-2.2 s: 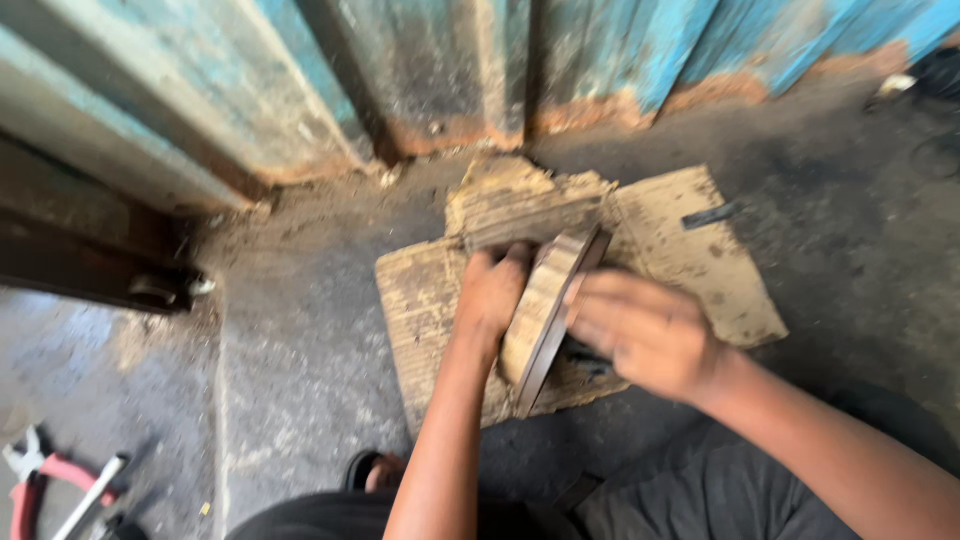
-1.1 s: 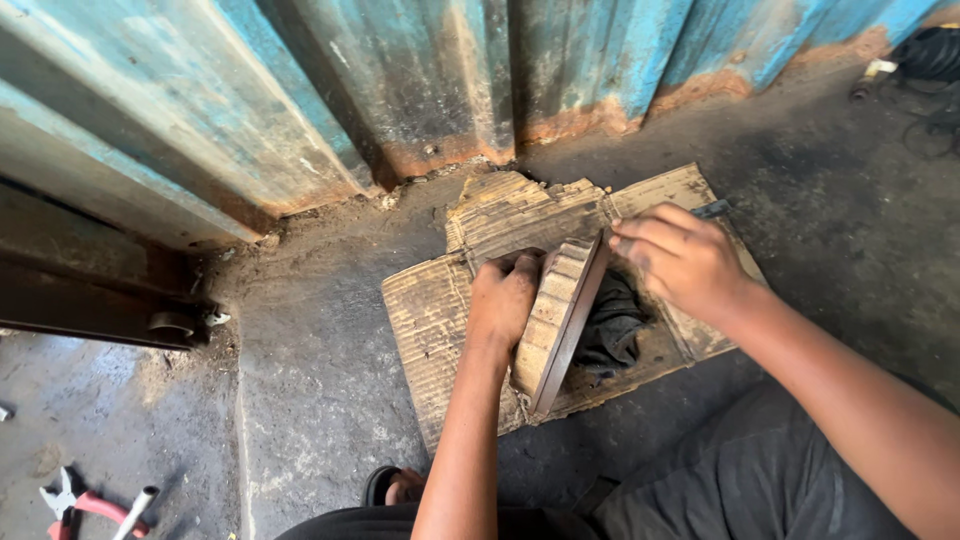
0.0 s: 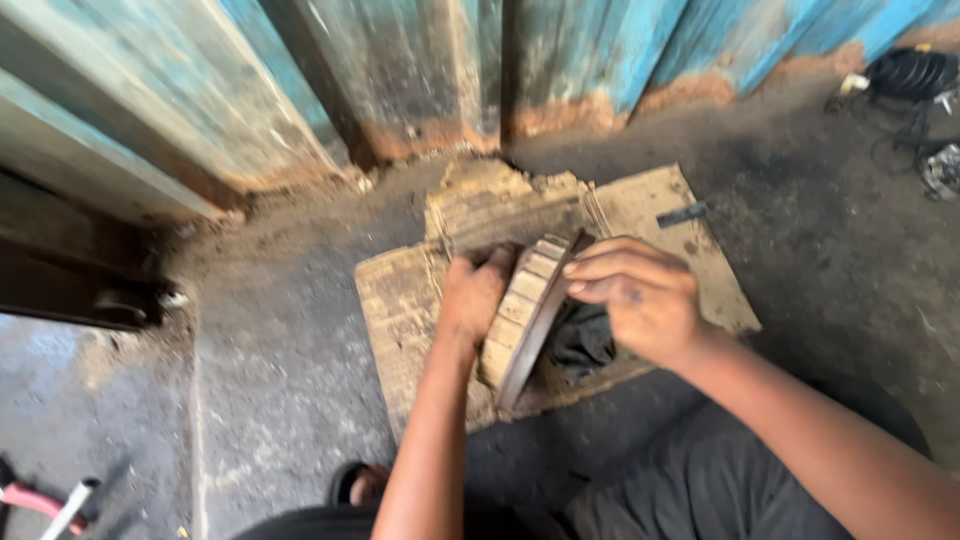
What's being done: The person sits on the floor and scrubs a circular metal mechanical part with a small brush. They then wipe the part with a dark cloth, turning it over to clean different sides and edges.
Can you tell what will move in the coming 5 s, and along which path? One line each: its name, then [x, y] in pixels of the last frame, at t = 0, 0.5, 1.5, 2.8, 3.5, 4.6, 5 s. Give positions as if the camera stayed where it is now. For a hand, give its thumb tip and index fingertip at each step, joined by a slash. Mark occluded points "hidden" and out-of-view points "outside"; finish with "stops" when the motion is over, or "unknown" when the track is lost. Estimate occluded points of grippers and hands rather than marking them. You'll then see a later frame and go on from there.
small brown sandpaper piece: hidden [586, 250] [604, 264] [578, 253] [581, 252] hidden hidden
right hand: [600, 275]/[592, 278] [602, 247]/[589, 251] [622, 259]/[623, 244] [600, 272]/[592, 260] [621, 266]/[599, 249] [596, 274]/[584, 271] [591, 292]/[571, 294]

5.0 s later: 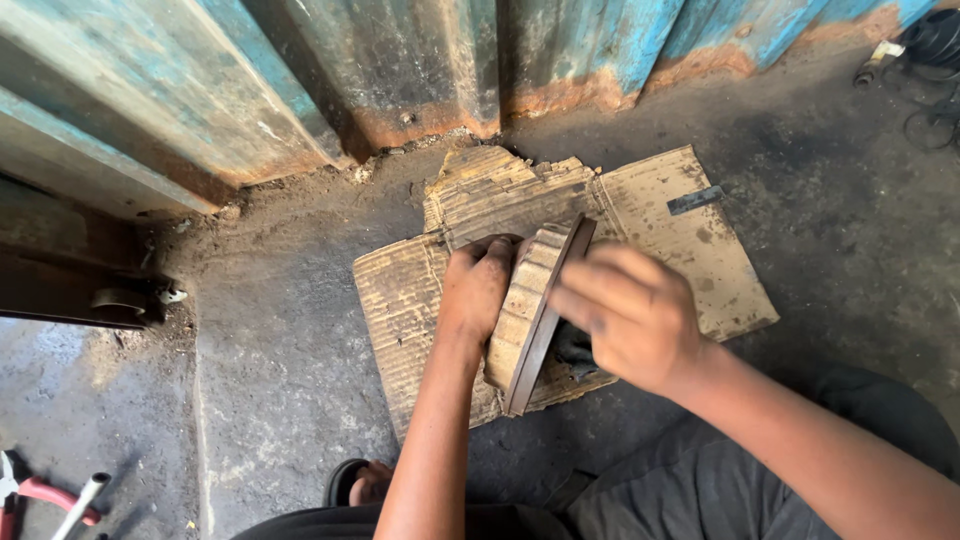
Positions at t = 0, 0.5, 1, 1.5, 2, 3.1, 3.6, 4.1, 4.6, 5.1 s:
small brown sandpaper piece: hidden hidden hidden hidden [576, 255] hidden [589, 228] [589, 223] [589, 219] [580, 219]
right hand: [585, 284]/[563, 287] [610, 223]/[584, 231] [606, 224]/[585, 227] [588, 254]/[585, 248] [612, 253]/[593, 254] [603, 248]/[589, 254] [609, 214]/[590, 220] [629, 222]/[594, 218] [625, 212]/[599, 210] [599, 215]/[574, 210]

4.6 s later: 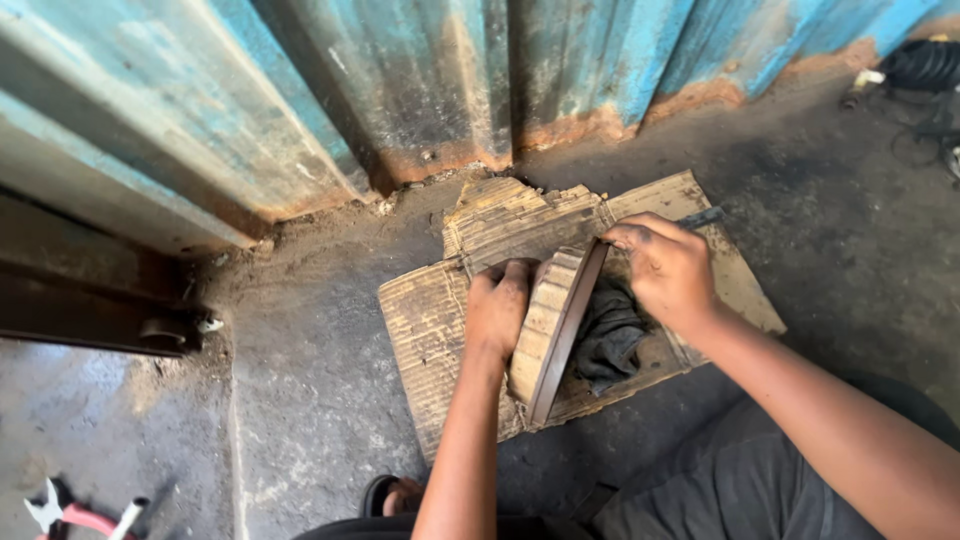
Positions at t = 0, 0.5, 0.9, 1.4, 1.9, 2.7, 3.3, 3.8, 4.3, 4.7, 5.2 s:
round ribbed metal brake drum: [555, 330] [545, 329] [543, 327] [545, 332] [542, 342] [531, 318] [534, 315] [536, 318] [542, 313] [556, 318] [550, 305]
small brown sandpaper piece: [605, 240] [596, 240] [590, 241] [603, 236] [614, 233] [642, 253] stops
dark grey cloth rag: [607, 337] [607, 337] [607, 337] [607, 337] [607, 337] [611, 348] [612, 310] [629, 306] [611, 316] [593, 332] [601, 325]
left hand: [519, 259]/[541, 265] [516, 260]/[532, 264] [510, 266]/[525, 267] [512, 267]/[527, 267] [508, 277]/[529, 271] [500, 274]/[522, 256] [499, 265]/[519, 254] [502, 265]/[521, 255] [507, 260]/[526, 253] [518, 263]/[526, 254] [506, 254]/[515, 249]
right hand: [638, 234]/[614, 233] [614, 237]/[591, 232] [615, 240]/[594, 230] [564, 297]/[562, 297] [620, 239]/[605, 221] [615, 335]/[608, 313] [623, 238]/[638, 240] [625, 208]/[647, 218] [620, 246]/[608, 230] [624, 269]/[609, 257] [572, 389]/[583, 387]

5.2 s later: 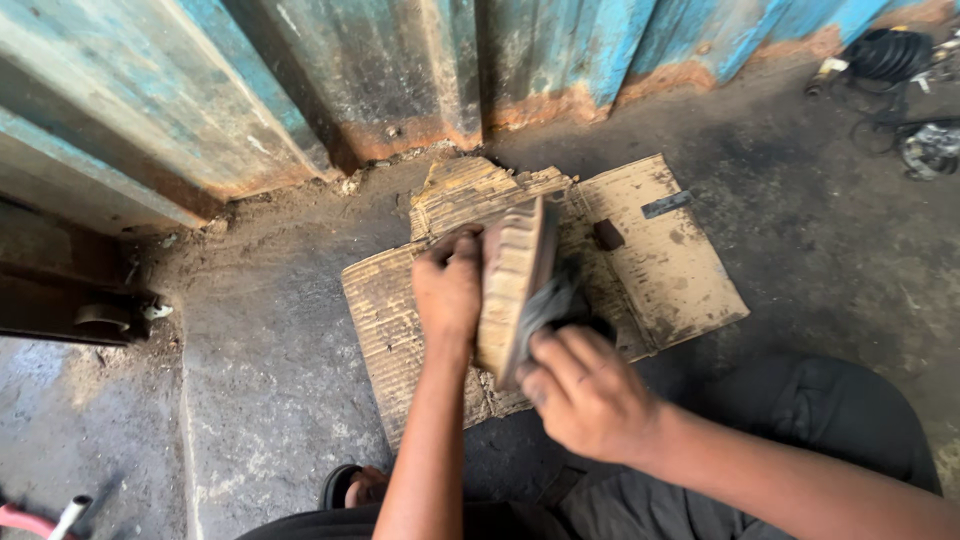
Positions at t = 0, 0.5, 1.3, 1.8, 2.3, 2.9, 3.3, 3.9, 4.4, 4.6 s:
round ribbed metal brake drum: [513, 289] [509, 289] [506, 296] [517, 291] [522, 287] [523, 288] [536, 290] [549, 299] [511, 291] [520, 293]
dark grey cloth rag: [555, 310] [537, 371] [558, 264] [546, 249] [559, 247] [559, 263] [575, 244] [572, 212] [554, 311] [561, 300]
left hand: [467, 239]/[477, 233] [467, 239]/[484, 236] [465, 235]/[484, 234] [469, 231]/[481, 226] [468, 236]/[475, 232] [469, 237]/[480, 232] [476, 234]/[487, 235] [484, 251]/[489, 240] [459, 247]/[474, 238] [465, 252]/[476, 240]
right hand: [534, 375]/[545, 372] [562, 352]/[531, 331] [605, 272]/[617, 153] [550, 266]/[589, 161] [563, 262]/[557, 289] [558, 285]/[546, 296] [585, 239]/[566, 244] [576, 208]/[550, 217] [547, 349]/[543, 314] [557, 315]/[543, 312]

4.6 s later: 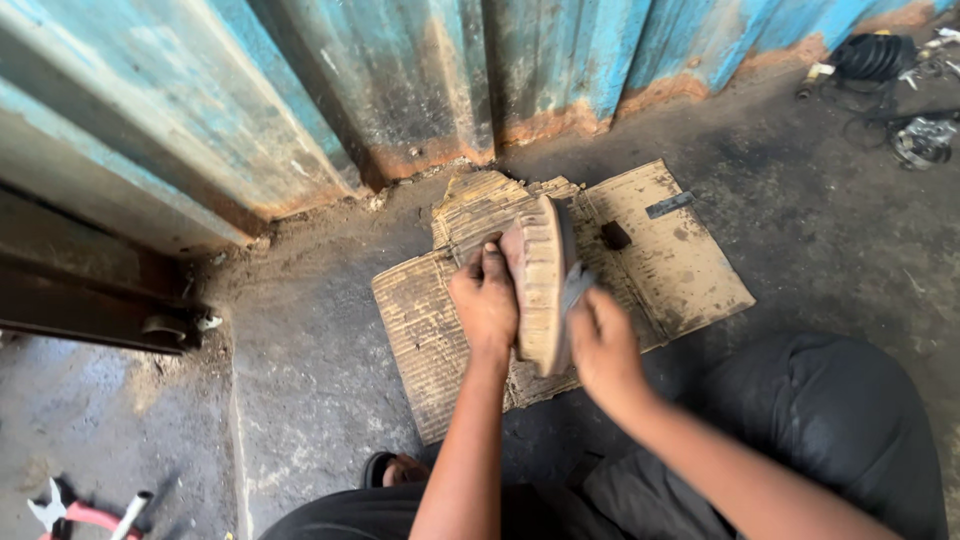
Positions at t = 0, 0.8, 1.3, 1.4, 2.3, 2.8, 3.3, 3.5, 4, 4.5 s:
round ribbed metal brake drum: [540, 283] [558, 284] [557, 289] [554, 289] [521, 316] [515, 302] [506, 288] [505, 285] [533, 266] [505, 290]
small brown sandpaper piece: [615, 235] [615, 235] [615, 235] [615, 235] [615, 235] [615, 235] [615, 235] [612, 232] [605, 222] [589, 214]
dark grey cloth rag: [578, 288] hidden hidden hidden [566, 361] [592, 343] [588, 326] stops
left hand: [490, 246]/[499, 237] [510, 260]/[511, 241] [501, 260]/[506, 246] [497, 260]/[505, 247] [482, 274]/[501, 262] [471, 257]/[488, 250] [447, 254]/[457, 244] [441, 259]/[447, 249] [484, 233]/[481, 212] [466, 240]/[459, 243]
right hand: [575, 302]/[562, 301] [531, 200]/[530, 218] [541, 196]/[561, 211] [548, 194]/[562, 215] [527, 401]/[530, 396] [639, 318]/[651, 322] [580, 262]/[596, 227] [599, 246]/[614, 222] [608, 222]/[618, 217] [597, 218]/[593, 216]

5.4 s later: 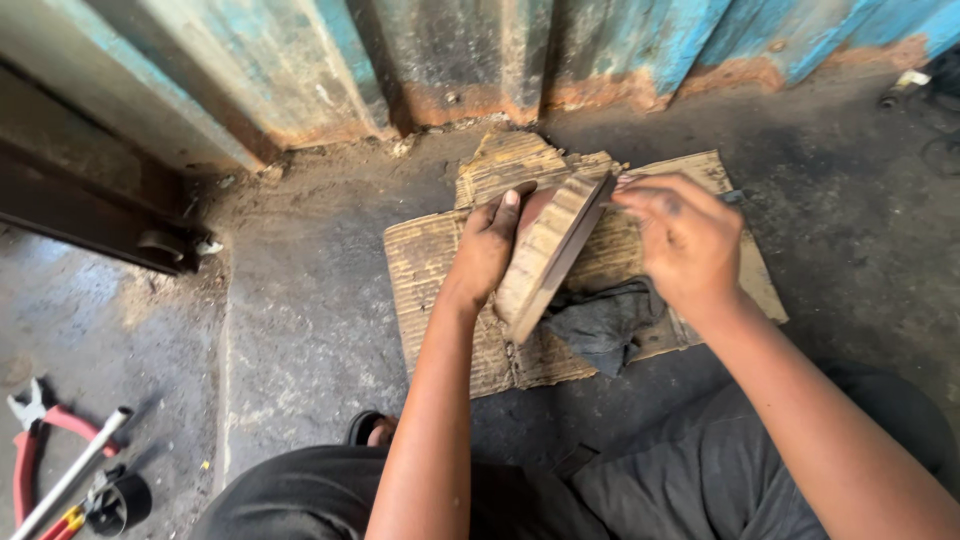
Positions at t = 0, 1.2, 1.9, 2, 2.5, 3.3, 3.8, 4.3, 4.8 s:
round ribbed metal brake drum: [552, 255] [554, 263] [556, 258] [556, 256] [553, 270] [548, 267] [528, 274] [542, 269] [534, 276]
small brown sandpaper piece: [612, 202] hidden hidden [625, 186] [620, 187] [611, 190] hidden hidden hidden
left hand: [517, 190]/[537, 186] [520, 197]/[538, 201] [518, 193]/[538, 197] [520, 195]/[538, 203] [525, 198]/[546, 202] [511, 195]/[524, 198] [522, 197]/[528, 205] [526, 197]/[525, 201] [528, 202]/[528, 214]
right hand: [636, 198]/[621, 195] [618, 221]/[604, 223] [625, 246]/[606, 250] [636, 213]/[619, 224] [651, 215]/[633, 206] [629, 196]/[611, 203] [604, 224]/[599, 223] [579, 285]/[573, 281] [601, 216]/[597, 221]

